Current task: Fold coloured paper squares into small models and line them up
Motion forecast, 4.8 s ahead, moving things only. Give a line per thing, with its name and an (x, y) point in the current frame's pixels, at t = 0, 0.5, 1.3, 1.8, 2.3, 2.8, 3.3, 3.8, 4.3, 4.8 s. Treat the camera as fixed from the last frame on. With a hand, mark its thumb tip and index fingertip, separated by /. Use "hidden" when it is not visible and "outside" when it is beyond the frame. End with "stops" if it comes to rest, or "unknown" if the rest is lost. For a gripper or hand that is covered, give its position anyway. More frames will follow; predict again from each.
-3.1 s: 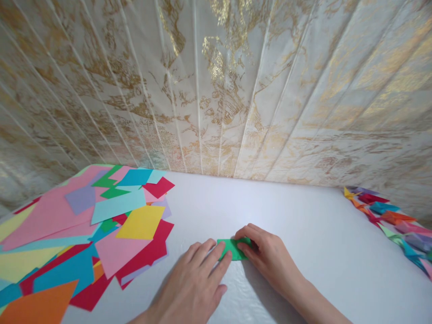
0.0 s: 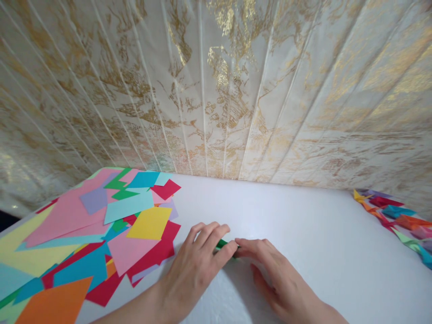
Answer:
green origami paper: (226, 247) (236, 246) (238, 252) (236, 252) (236, 252) (236, 252) (237, 252) (234, 252) (233, 253) (234, 259)
left hand: (225, 247)/(234, 246) (222, 252)/(225, 265) (234, 294)/(238, 264) (236, 302)/(236, 263) (238, 302)/(237, 264) (238, 301)/(238, 261) (240, 299)/(236, 264) (237, 299)/(230, 268) (225, 283)/(218, 265) (217, 265)/(233, 246)
right hand: (259, 267)/(235, 249) (270, 263)/(243, 255) (245, 247)/(242, 249) (245, 247)/(239, 247) (244, 244)/(238, 246) (244, 244)/(239, 247) (243, 258)/(237, 249) (261, 264)/(241, 238) (247, 261)/(235, 239) (244, 266)/(236, 251)

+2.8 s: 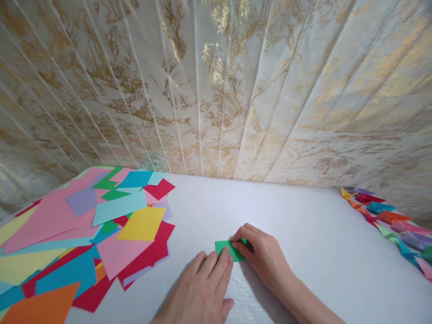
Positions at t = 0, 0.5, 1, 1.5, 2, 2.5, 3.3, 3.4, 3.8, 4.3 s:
green origami paper: (231, 250) (232, 250) (229, 250) (228, 251) (228, 257) (238, 245) (221, 232) (222, 235) (219, 249) (229, 246)
left hand: (233, 299)/(232, 259) (235, 297)/(231, 262) (231, 297)/(225, 267) (220, 282)/(213, 264) (212, 264)/(228, 245) (225, 256)/(234, 235) (218, 215)/(210, 226) (219, 216)/(211, 226) (229, 231)/(225, 230) (226, 237)/(226, 242)
right hand: (239, 242)/(234, 246) (238, 256)/(232, 247) (256, 262)/(236, 236) (241, 259)/(230, 238) (238, 264)/(230, 250) (243, 241)/(249, 248) (237, 237)/(227, 231) (238, 237)/(229, 232) (234, 247)/(229, 255) (236, 240)/(234, 242)

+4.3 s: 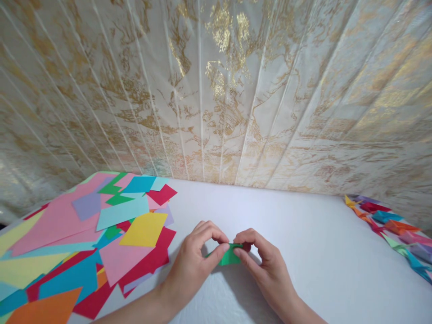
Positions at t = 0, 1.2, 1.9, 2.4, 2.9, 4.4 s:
green origami paper: (229, 254) (231, 239) (231, 253) (228, 250) (233, 251) (233, 254)
left hand: (226, 244)/(226, 249) (221, 245)/(225, 253) (224, 248)/(225, 257) (232, 250)/(226, 258) (231, 256)/(224, 262) (207, 270)/(235, 259)
right hand: (237, 248)/(234, 250) (242, 244)/(235, 240) (235, 247)/(234, 247) (232, 245)/(233, 251) (237, 239)/(240, 251) (244, 257)/(237, 263)

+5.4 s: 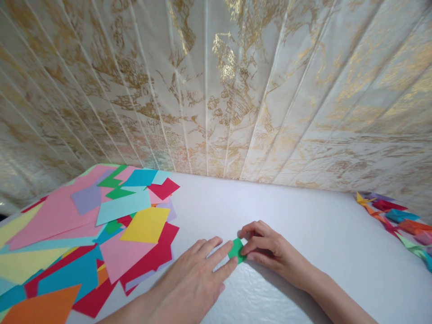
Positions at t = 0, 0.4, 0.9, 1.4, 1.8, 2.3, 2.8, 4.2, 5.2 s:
green origami paper: (238, 251) (238, 252) (236, 253) (235, 254) (235, 254) (234, 253) (235, 254) (237, 252) (225, 255)
left hand: (230, 282)/(237, 261) (228, 286)/(233, 263) (225, 284)/(231, 265) (223, 289)/(231, 271) (218, 286)/(230, 270) (218, 275)/(233, 275) (221, 271)/(239, 273) (224, 295)/(237, 270) (221, 260)/(222, 264)
right hand: (247, 254)/(242, 261) (248, 249)/(240, 260) (239, 248)/(242, 256) (240, 248)/(240, 254) (240, 247)/(241, 253) (240, 247)/(240, 251) (240, 246)/(238, 238) (239, 262)/(234, 235) (246, 268)/(229, 272)

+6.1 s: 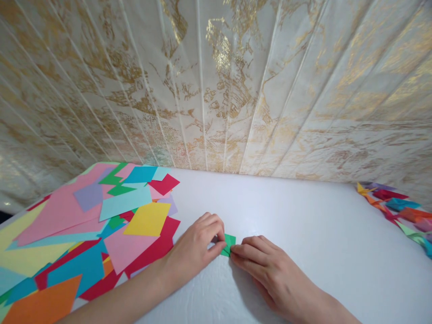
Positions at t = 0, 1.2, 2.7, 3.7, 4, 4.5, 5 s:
green origami paper: (228, 246) (226, 246) (226, 247) (235, 248) (238, 250) (236, 247) (235, 246)
left hand: (221, 240)/(222, 247) (220, 239)/(225, 245) (222, 246)/(228, 247) (226, 251)/(239, 259) (227, 256)/(239, 262) (228, 260)/(233, 268) (230, 263)/(240, 265)
right hand: (245, 265)/(229, 270) (244, 266)/(225, 266) (250, 263)/(238, 278) (240, 252)/(239, 261) (250, 252)/(245, 258) (245, 245)/(244, 251) (245, 245)/(244, 249)

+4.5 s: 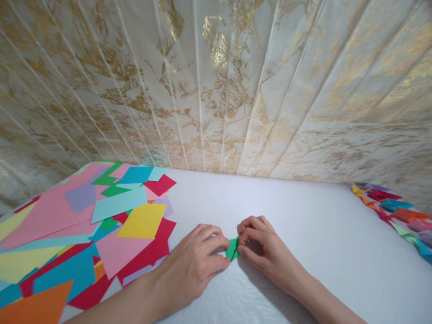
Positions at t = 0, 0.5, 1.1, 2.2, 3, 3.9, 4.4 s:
left hand: (225, 262)/(229, 270) (226, 266)/(237, 267) (225, 264)/(235, 265) (226, 265)/(230, 270) (216, 275)/(236, 264) (224, 269)/(233, 263) (229, 268)/(231, 256)
right hand: (242, 246)/(241, 253) (242, 247)/(241, 251) (239, 244)/(241, 251) (242, 251)/(235, 241) (243, 252)/(238, 237) (243, 257)/(229, 263) (240, 254)/(228, 257)

